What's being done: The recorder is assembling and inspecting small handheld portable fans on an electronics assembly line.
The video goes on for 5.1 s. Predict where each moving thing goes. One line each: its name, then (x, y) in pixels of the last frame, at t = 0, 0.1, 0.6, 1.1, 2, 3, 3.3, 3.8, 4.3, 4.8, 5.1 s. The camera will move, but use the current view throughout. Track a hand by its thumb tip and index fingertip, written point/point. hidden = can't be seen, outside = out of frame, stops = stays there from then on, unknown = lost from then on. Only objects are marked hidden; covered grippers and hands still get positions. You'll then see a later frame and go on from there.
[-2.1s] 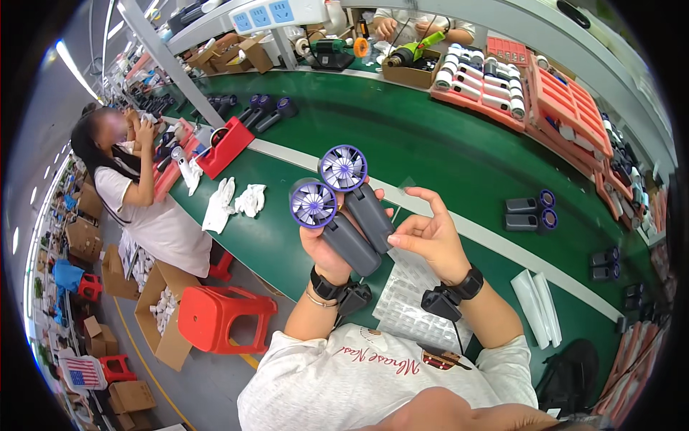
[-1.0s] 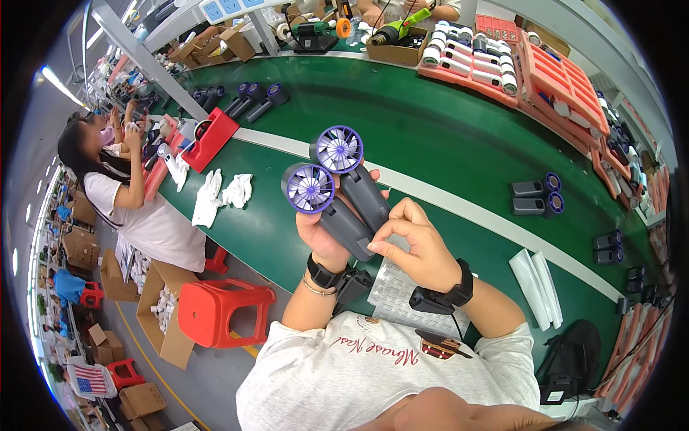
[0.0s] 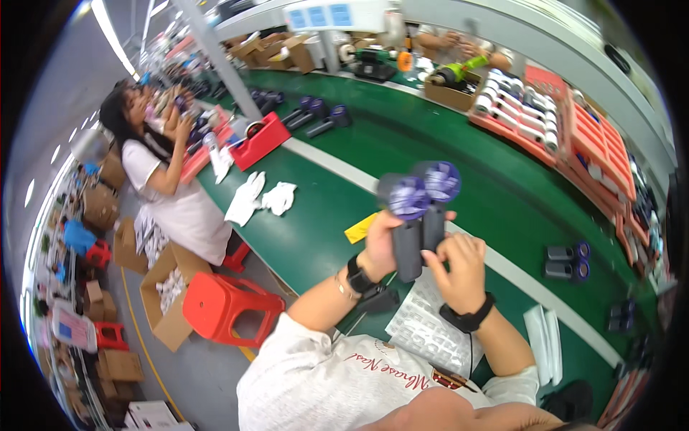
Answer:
pair of grey and purple handheld fans: (418, 215) (432, 203) (447, 184) (518, 221) stops
white sticker strip: (428, 289) (428, 289) (430, 285) (422, 244) (391, 235) (401, 231) (396, 225) (400, 229) (402, 222) (390, 219) (393, 221)
left hand: (401, 215)/(436, 200) (426, 209)/(448, 195) (445, 201)/(453, 179) (409, 217)/(429, 211) (396, 208)/(395, 205) (408, 217)/(406, 207) (398, 215)/(396, 203) (391, 218)/(391, 209) (399, 220)/(401, 211) (401, 225)/(400, 219) (400, 222)/(398, 219)
right hand: (425, 259)/(442, 259) (437, 265)/(455, 262) (432, 300)/(452, 279) (423, 244)/(442, 232) (426, 250)/(432, 237) (443, 250)/(447, 253) (434, 249)/(440, 251) (432, 251)/(438, 256) (431, 251)/(434, 256) (418, 260)/(422, 263) (422, 261)/(428, 258)

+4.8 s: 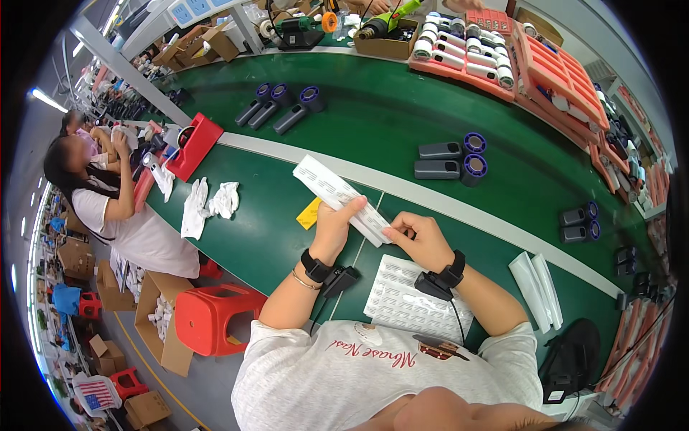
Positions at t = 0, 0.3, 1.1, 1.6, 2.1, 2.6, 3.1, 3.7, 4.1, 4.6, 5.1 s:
white sticker strip: (342, 198) (345, 201) (381, 226) (417, 235) stops
pair of grey and purple handheld fans: (286, 109) (286, 109) (286, 109) (286, 109) (324, 111) (351, 179) (330, 245) (331, 231) (344, 223) (346, 218) (363, 216)
left hand: (360, 199)/(357, 193) (358, 196)/(355, 193) (391, 226)/(383, 200) (307, 128)/(294, 113) (338, 126)/(321, 111) (326, 183)/(362, 135) (298, 242)/(342, 171) (291, 231)/(325, 168) (315, 228)/(345, 166) (323, 234)/(348, 161) (317, 224)/(353, 168)
right hand: (386, 233)/(391, 234) (391, 233)/(397, 229) (419, 215)/(421, 175) (432, 196)/(431, 169) (429, 198)/(426, 172) (407, 209)/(413, 159) (385, 244)/(402, 180) (400, 226)/(410, 189) (377, 264)/(377, 256) (371, 263)/(387, 248) (375, 262)/(413, 220)

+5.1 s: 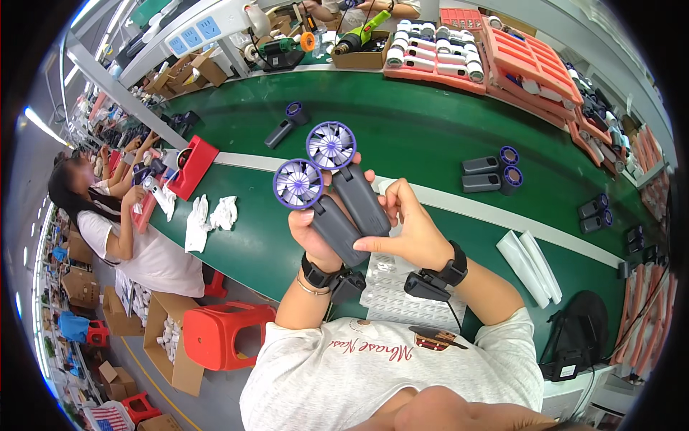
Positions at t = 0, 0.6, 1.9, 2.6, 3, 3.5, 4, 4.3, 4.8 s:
white sticker strip: (394, 223) (394, 223) (381, 229) (375, 253) stops
pair of grey and purple handheld fans: (334, 194) (380, 142) (429, 153) stops
single grey and purple handheld fan: (285, 125) (285, 125) (285, 125) (313, 126) (369, 138) (379, 156) (386, 149) (389, 129) (393, 126)
left hand: (304, 214)/(331, 164) (386, 162)/(389, 135) (384, 217)/(384, 212) (321, 131)/(318, 136) (347, 157)/(383, 150) (357, 190)/(383, 159) (379, 180)/(381, 166) (373, 150)/(370, 132) (352, 191)/(358, 186)
right hand: (360, 248)/(391, 207) (405, 246)/(419, 232) (401, 242)/(414, 235) (411, 224)/(405, 203) (388, 198)/(389, 196) (387, 214)/(395, 215) (395, 214)/(414, 218) (410, 216)/(422, 219) (420, 215)/(430, 219)

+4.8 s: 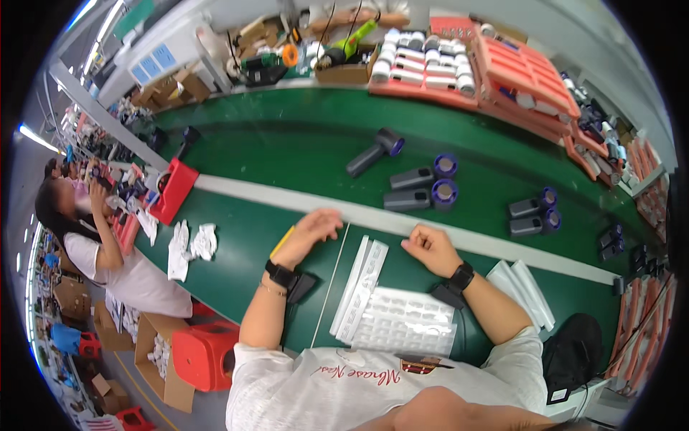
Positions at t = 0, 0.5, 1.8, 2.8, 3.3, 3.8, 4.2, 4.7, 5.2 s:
left hand: (331, 222)/(337, 215) (315, 208)/(323, 207) (337, 218)/(342, 215) (345, 237)/(337, 231) (345, 237)/(336, 236) (345, 236)/(336, 238) (205, 329)/(322, 319) outside/(342, 429) outside

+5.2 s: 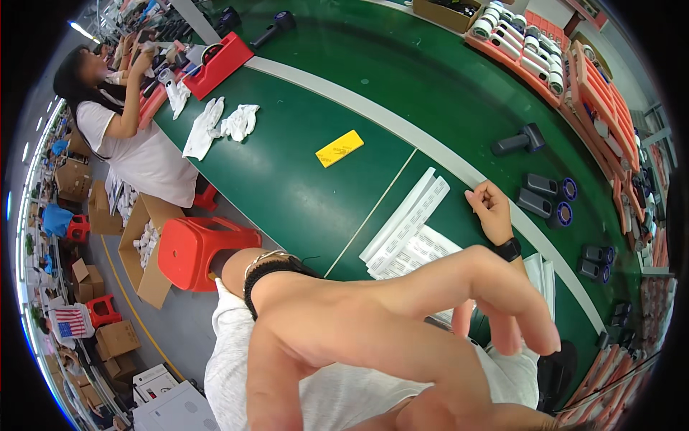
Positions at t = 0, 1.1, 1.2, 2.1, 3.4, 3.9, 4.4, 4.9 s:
left hand: outside (436, 158)/(456, 161) (435, 158)/(455, 163) (231, 411)/outside outside outside (387, 418)/(493, 356) (417, 415)/(464, 384)

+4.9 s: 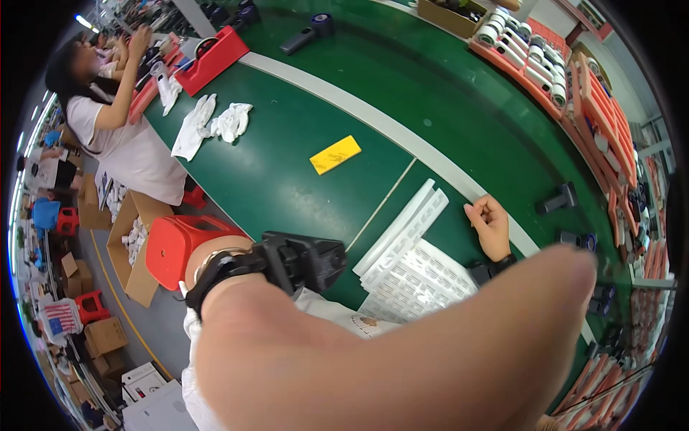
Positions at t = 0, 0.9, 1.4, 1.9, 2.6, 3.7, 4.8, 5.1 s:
white sticker strip: (401, 232) (401, 232) (401, 232) (401, 232) (401, 232) (412, 203) (413, 181) (418, 170)
left hand: outside (469, 335)/(458, 312) (447, 339)/(435, 315) (431, 374)/(429, 339) (417, 227)/(413, 220) (419, 174)/(422, 173) (405, 150)/(409, 143) (418, 154)/(419, 148)
right hand: (467, 209)/(474, 215) (479, 193)/(453, 197) (469, 207)/(478, 211) (467, 206)/(475, 212) (460, 209)/(469, 216) (432, 215)/(440, 219) (425, 219)/(442, 175) (439, 205)/(461, 164)

